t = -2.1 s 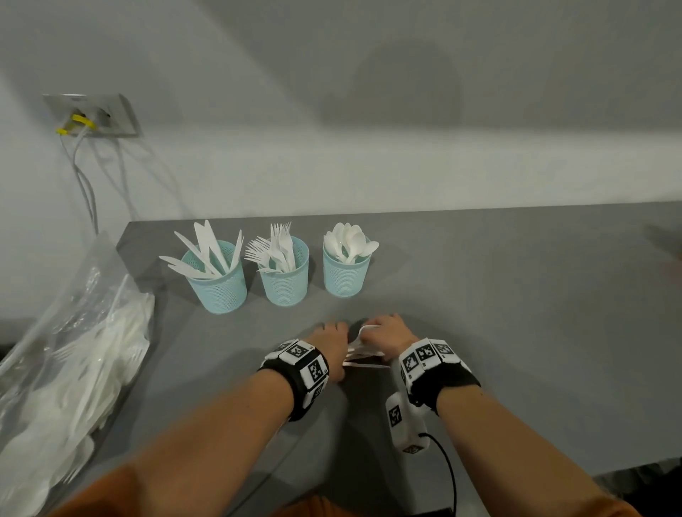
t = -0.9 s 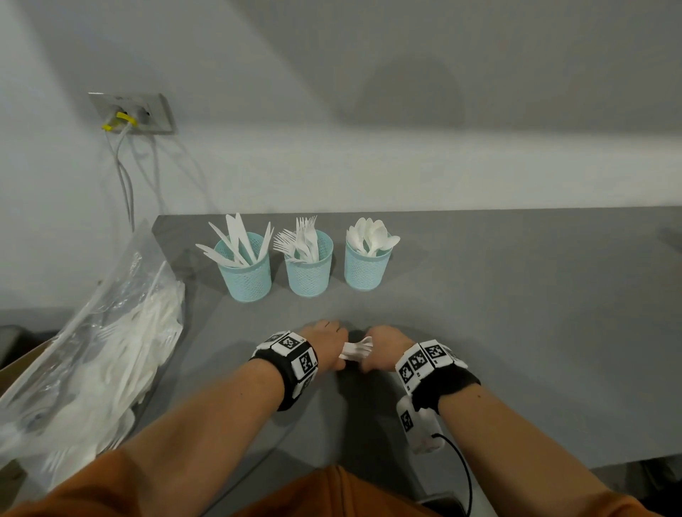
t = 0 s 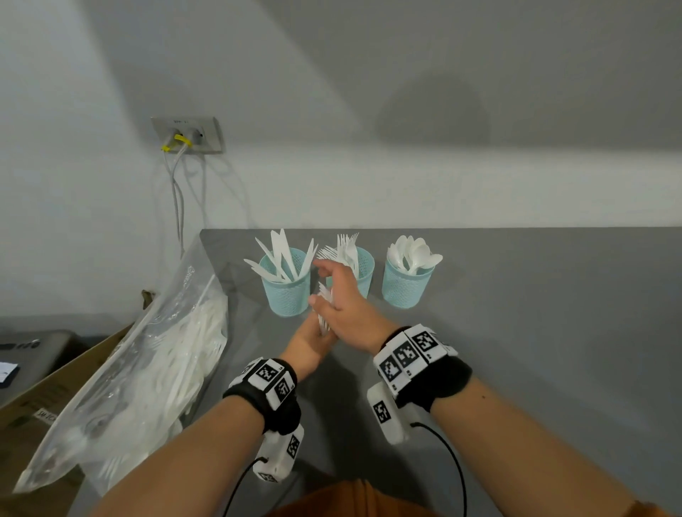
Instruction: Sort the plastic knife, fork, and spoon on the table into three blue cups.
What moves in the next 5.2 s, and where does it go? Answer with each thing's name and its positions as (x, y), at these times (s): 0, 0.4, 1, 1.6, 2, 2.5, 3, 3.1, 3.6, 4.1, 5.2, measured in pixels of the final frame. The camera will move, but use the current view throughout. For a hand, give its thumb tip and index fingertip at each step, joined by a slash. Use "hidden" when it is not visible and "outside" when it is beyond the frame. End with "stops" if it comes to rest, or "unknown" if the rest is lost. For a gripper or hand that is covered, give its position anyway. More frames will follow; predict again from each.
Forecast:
small bunch of white plastic cutlery: (324, 306) (319, 316) (308, 281) (248, 264) (257, 252) (284, 247) (285, 250) (286, 250) (288, 250) (312, 250) (307, 233)
white plastic knife: hidden hidden (329, 286) (328, 215) hidden hidden hidden hidden hidden hidden hidden
white plastic fork: hidden hidden hidden hidden hidden hidden hidden hidden (322, 232) (342, 237) (394, 209)
left hand: (344, 323)/(346, 303) (336, 325)/(338, 327) (316, 281)/(328, 304) (258, 263)/(272, 275) (262, 249)/(282, 262) (294, 257)/(294, 260) (292, 260)/(285, 264) (293, 258)/(284, 268) (296, 261)/(285, 271) (324, 264)/(314, 267) (311, 246)/(314, 248)
right hand: (310, 298)/(313, 264) (325, 309)/(321, 285) (344, 255)/(344, 258) (329, 198)/(328, 201) (298, 221)/(291, 232) (306, 221)/(290, 217) (296, 234)/(302, 234) (304, 222)/(310, 223) (305, 224)/(311, 230) (314, 243)/(328, 231) (380, 210)/(366, 212)

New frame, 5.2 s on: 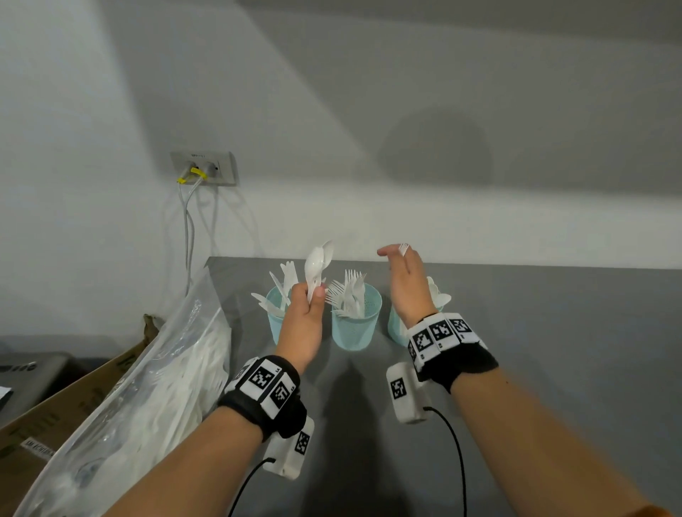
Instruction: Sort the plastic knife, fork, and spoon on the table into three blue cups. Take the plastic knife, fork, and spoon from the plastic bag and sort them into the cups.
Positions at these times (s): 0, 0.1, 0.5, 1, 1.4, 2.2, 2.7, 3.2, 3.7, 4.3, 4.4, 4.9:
small bunch of white plastic cutlery: (317, 271) (314, 270) (325, 271) (401, 273) (464, 265) hidden hidden hidden hidden hidden hidden hidden
white plastic fork: (404, 250) (405, 239) (379, 284) hidden hidden hidden hidden hidden hidden hidden hidden hidden
clear zip bag of plastic cutlery: (149, 405) (149, 405) (149, 405) (149, 405) (149, 405) (149, 405) (185, 380) (185, 411) (348, 383) (371, 376) (374, 377) (347, 382)
left hand: (319, 285)/(322, 286) (318, 285)/(322, 281) (328, 287)/(333, 287) (395, 296)/(396, 290) (420, 324)/(404, 304) (412, 317)/(406, 300) (147, 371)/(141, 340) (153, 392)/(160, 381) (262, 367)/(237, 387) (242, 364)/(237, 367) (242, 359)/(237, 363) (218, 355)/(213, 359)
right hand: (390, 251)/(376, 253) (395, 235)/(372, 238) (360, 277)/(360, 280) (387, 276)/(387, 283) (447, 268)/(445, 269) (434, 299)/(432, 295) (260, 358)/(246, 362) (207, 368)/(208, 367) (401, 343)/(397, 343) (248, 359)/(246, 359) (267, 351)/(265, 353) (483, 345)/(481, 346)

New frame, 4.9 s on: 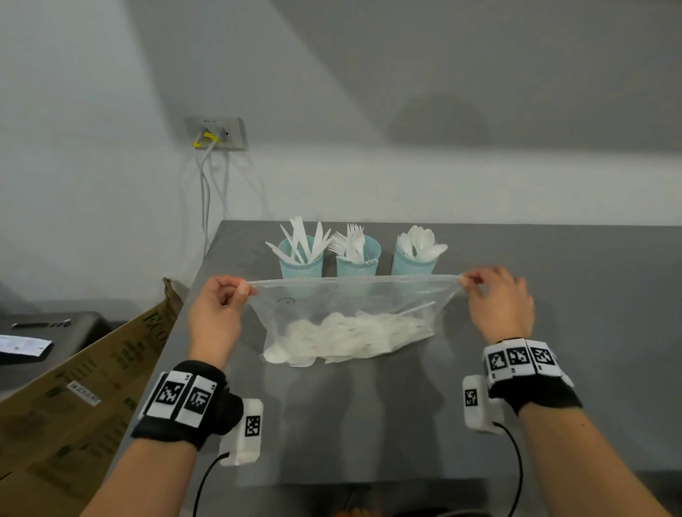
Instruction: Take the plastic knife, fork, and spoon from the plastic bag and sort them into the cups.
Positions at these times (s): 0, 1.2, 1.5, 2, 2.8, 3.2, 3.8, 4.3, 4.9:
clear zip bag of plastic cutlery: (352, 322) (349, 340) (351, 334) (351, 334) (337, 338) (337, 344) (343, 337) (344, 337) (339, 341)
left hand: (244, 281)/(241, 282) (296, 332)/(274, 328) (296, 316)/(293, 315) (276, 324)/(286, 317) (292, 370)/(291, 313) (284, 377)/(278, 313) (294, 379)/(285, 305) (287, 375)/(282, 304) (284, 376)/(280, 304)
right hand: (467, 276)/(465, 278) (406, 326)/(419, 332) (413, 318)/(402, 315) (420, 317)/(408, 316) (375, 315)/(366, 315) (392, 337)/(377, 307) (324, 364)/(320, 337) (318, 348)/(310, 343) (349, 377)/(333, 309)

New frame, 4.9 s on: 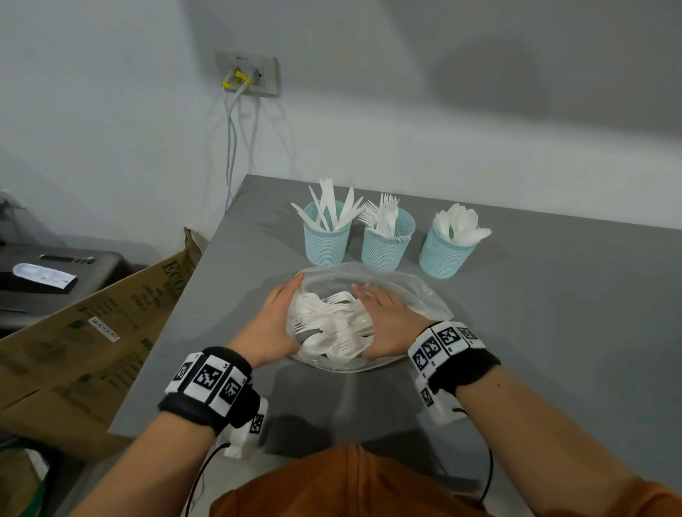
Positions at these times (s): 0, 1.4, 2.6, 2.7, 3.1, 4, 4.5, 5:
clear zip bag of plastic cutlery: (357, 319) (346, 311) (340, 311) (340, 311) (347, 319) (339, 336) stops
large bunch of white plastic cutlery: hidden (348, 295) (353, 299) (358, 299) (354, 257) (334, 242) (310, 279) (316, 282)
left hand: (297, 348)/(301, 272) (289, 333)/(293, 263) (281, 335)/(281, 263) (280, 335)/(279, 265) (315, 317)/(303, 265) (332, 285)/(338, 251) (326, 301)/(321, 269) (331, 310)/(326, 306)
right hand: (365, 357)/(355, 285) (351, 331)/(355, 298) (367, 315)/(367, 299) (374, 314)/(373, 298) (347, 276)/(348, 262) (306, 262)/(331, 230) (317, 220)/(304, 251) (320, 223)/(294, 235)

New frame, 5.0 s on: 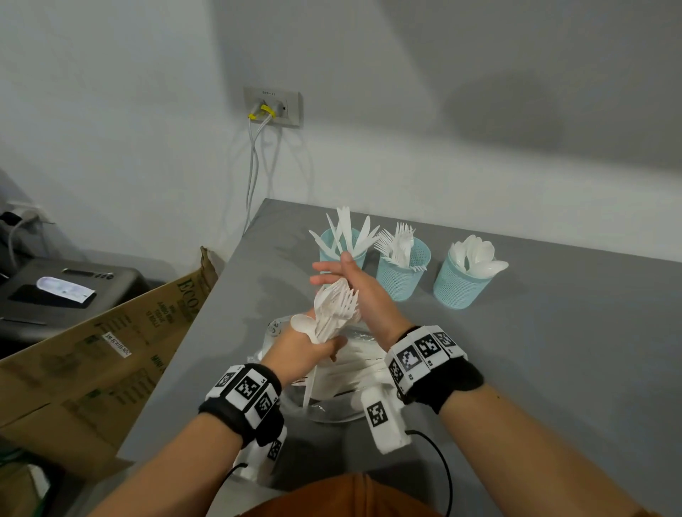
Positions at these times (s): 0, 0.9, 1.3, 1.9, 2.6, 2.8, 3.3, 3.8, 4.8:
large bunch of white plastic cutlery: (331, 311) (316, 232) (328, 230) (350, 259) (357, 251) (366, 251) (368, 238) (375, 236) (360, 212)
white plastic fork: hidden hidden hidden hidden hidden (399, 191) (420, 248) hidden hidden
left hand: (345, 340)/(340, 336) (344, 245)/(344, 251) (361, 248)/(353, 255) (363, 282)/(358, 269) (371, 272)/(365, 255) (380, 272)/(373, 260) (379, 257)/(371, 244) (387, 256)/(378, 237) (378, 229)/(381, 229)
right hand: (339, 254)/(311, 265) (332, 315)/(327, 303) (331, 300)/(329, 295) (345, 210)/(328, 209) (377, 216)/(362, 214) (425, 162)/(413, 158) (432, 236)/(420, 231) (381, 227)/(402, 206) (440, 243)/(418, 226)

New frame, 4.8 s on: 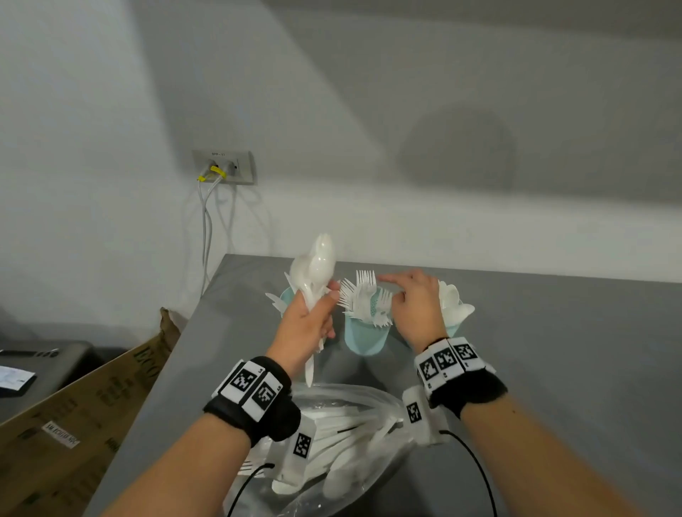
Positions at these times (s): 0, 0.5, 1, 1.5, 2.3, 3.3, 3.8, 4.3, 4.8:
large bunch of white plastic cutlery: (314, 275) (291, 246) (283, 246) (316, 303) (271, 292) (269, 288) (294, 300) (321, 295) (342, 287)
white plastic knife: hidden (310, 342) (355, 333) (357, 259) (404, 159) hidden hidden hidden hidden
white plastic knife: hidden hidden hidden hidden (349, 205) (308, 290) hidden hidden hidden
white plastic fork: hidden hidden hidden hidden hidden (271, 262) (318, 257) (393, 292) hidden
left hand: (335, 291)/(338, 290) (320, 256)/(327, 251) (305, 255)/(312, 254) (325, 314)/(329, 292) (285, 301)/(288, 298) (280, 296)/(280, 290) (314, 303)/(320, 315) (330, 316)/(326, 293) (341, 310)/(333, 288)
right hand: (403, 295)/(379, 279) (310, 341)/(328, 320) (328, 326)/(341, 346) (334, 273)/(330, 264) (379, 163)/(372, 151) (307, 267)/(308, 257) (320, 239)/(307, 235) (406, 267)/(392, 271) (357, 285)/(356, 261)

